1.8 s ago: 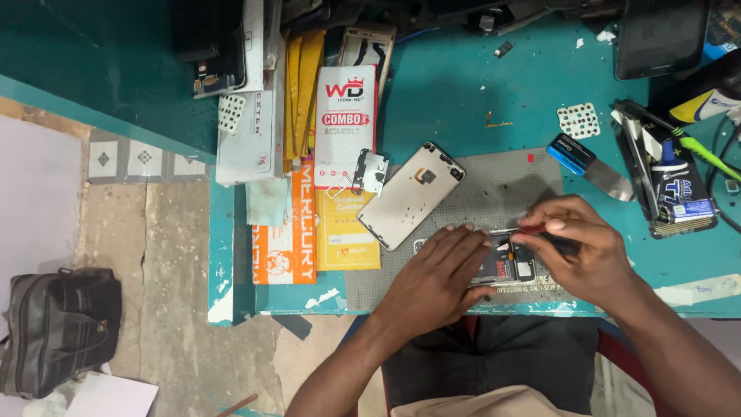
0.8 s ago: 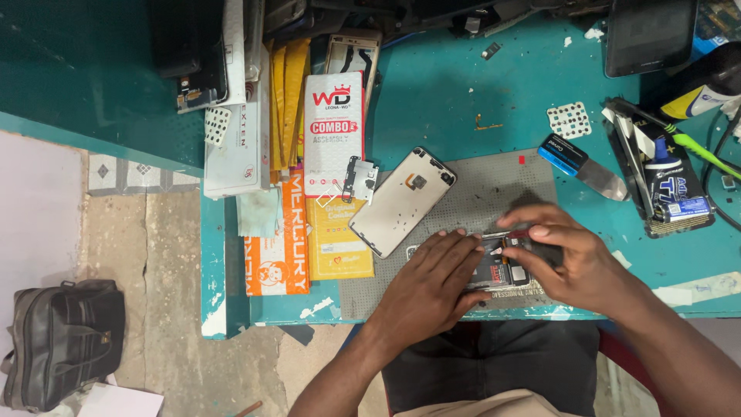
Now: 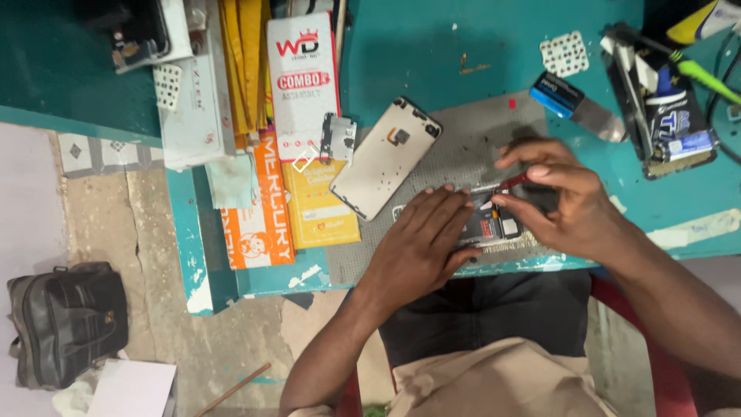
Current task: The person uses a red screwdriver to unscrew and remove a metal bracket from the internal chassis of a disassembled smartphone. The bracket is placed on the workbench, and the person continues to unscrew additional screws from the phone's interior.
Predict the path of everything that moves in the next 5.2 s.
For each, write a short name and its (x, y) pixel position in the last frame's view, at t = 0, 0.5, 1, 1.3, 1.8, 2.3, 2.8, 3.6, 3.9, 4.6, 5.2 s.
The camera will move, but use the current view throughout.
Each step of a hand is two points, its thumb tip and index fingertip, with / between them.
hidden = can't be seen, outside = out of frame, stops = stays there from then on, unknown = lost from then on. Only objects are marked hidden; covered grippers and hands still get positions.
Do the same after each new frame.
red screwdriver: (513, 182) (519, 171) (512, 179) (511, 180) (511, 178) (534, 165) (549, 159) stops
opened smartphone chassis: (459, 220) (457, 216) (455, 215) (453, 213) (452, 211) stops
right hand: (504, 205)/(537, 175) (507, 187)/(540, 152) (503, 182)/(524, 158) (499, 194)/(518, 176) (503, 192)/(525, 170) (519, 181)/(562, 152) (541, 187)/(541, 154) (508, 209)/(510, 196) (511, 202)/(510, 200) (510, 202)/(513, 199) (499, 223)/(491, 178)

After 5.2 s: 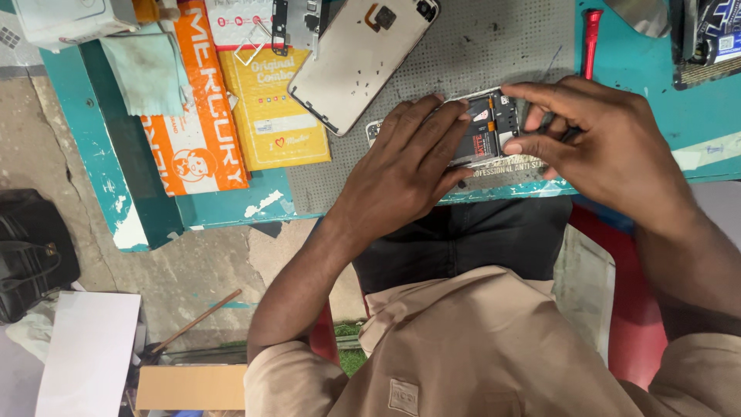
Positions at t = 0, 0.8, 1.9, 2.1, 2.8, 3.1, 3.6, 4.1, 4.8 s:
red screwdriver: (589, 58) (589, 58) (589, 58) (589, 58) (589, 58) (588, 70) (607, 60) (590, 73) (543, 77)
right hand: (509, 150)/(503, 91) (519, 159)/(513, 87) (544, 112)/(524, 99) (541, 112)/(522, 99) (565, 90)/(597, 55) (588, 71)/(604, 50) (604, 82)/(620, 71) (596, 86)/outside (515, 95)/(595, 50)

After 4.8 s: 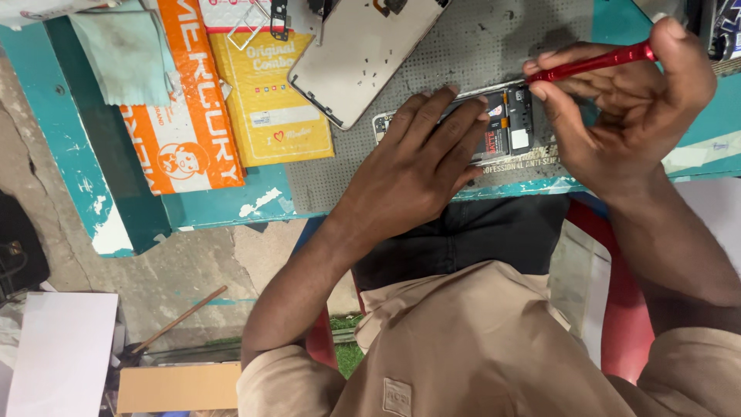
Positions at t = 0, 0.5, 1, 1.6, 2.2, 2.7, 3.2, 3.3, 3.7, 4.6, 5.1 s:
red screwdriver: (592, 65) (577, 69) (560, 77) (570, 67) (563, 73) (568, 59) (565, 65) (568, 65) (614, 47) (558, 73) (559, 75)
right hand: (536, 85)/(652, 36) (533, 91)/(639, 47) (523, 105)/(594, 52) (528, 91)/(621, 35) (533, 95)/(598, 51) (522, 96)/(608, 41) (522, 90)/(608, 49) (527, 87)/(613, 40) (562, 76)/(691, 19) (538, 163)/(528, 75) (533, 166)/(530, 79)

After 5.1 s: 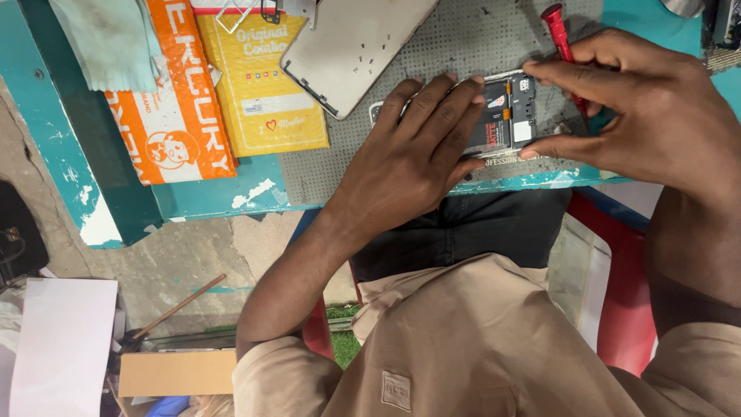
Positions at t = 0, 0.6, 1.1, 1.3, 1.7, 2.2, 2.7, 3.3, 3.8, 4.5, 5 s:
red screwdriver: (567, 60) (571, 57) (574, 56) (573, 54) (565, 61) (572, 56) (594, 49) (640, 36) (650, 41) (646, 46) (641, 43)
opened smartphone chassis: (454, 118) (455, 119) (456, 120) (454, 120) (451, 118) (457, 122) (470, 120) (494, 97) (493, 82) (493, 87) (494, 88)
left hand: (480, 172)/(476, 101) (478, 175)/(477, 104) (478, 171)/(475, 101) (480, 169)/(477, 102) (479, 169)/(477, 104) (475, 162)/(486, 108) (470, 144)/(474, 104) (442, 125)/(436, 99) (418, 114)/(426, 92) (428, 107)/(427, 90) (426, 109)/(425, 94)
right hand: (537, 157)/(536, 65) (541, 154)/(542, 70) (541, 149)/(545, 69) (539, 152)/(544, 70) (545, 149)/(533, 69) (540, 141)/(540, 67) (546, 110)/(565, 74) (576, 76)/(617, 51) (573, 78)/(623, 52) (566, 84)/(610, 66) (571, 85)/(601, 75)

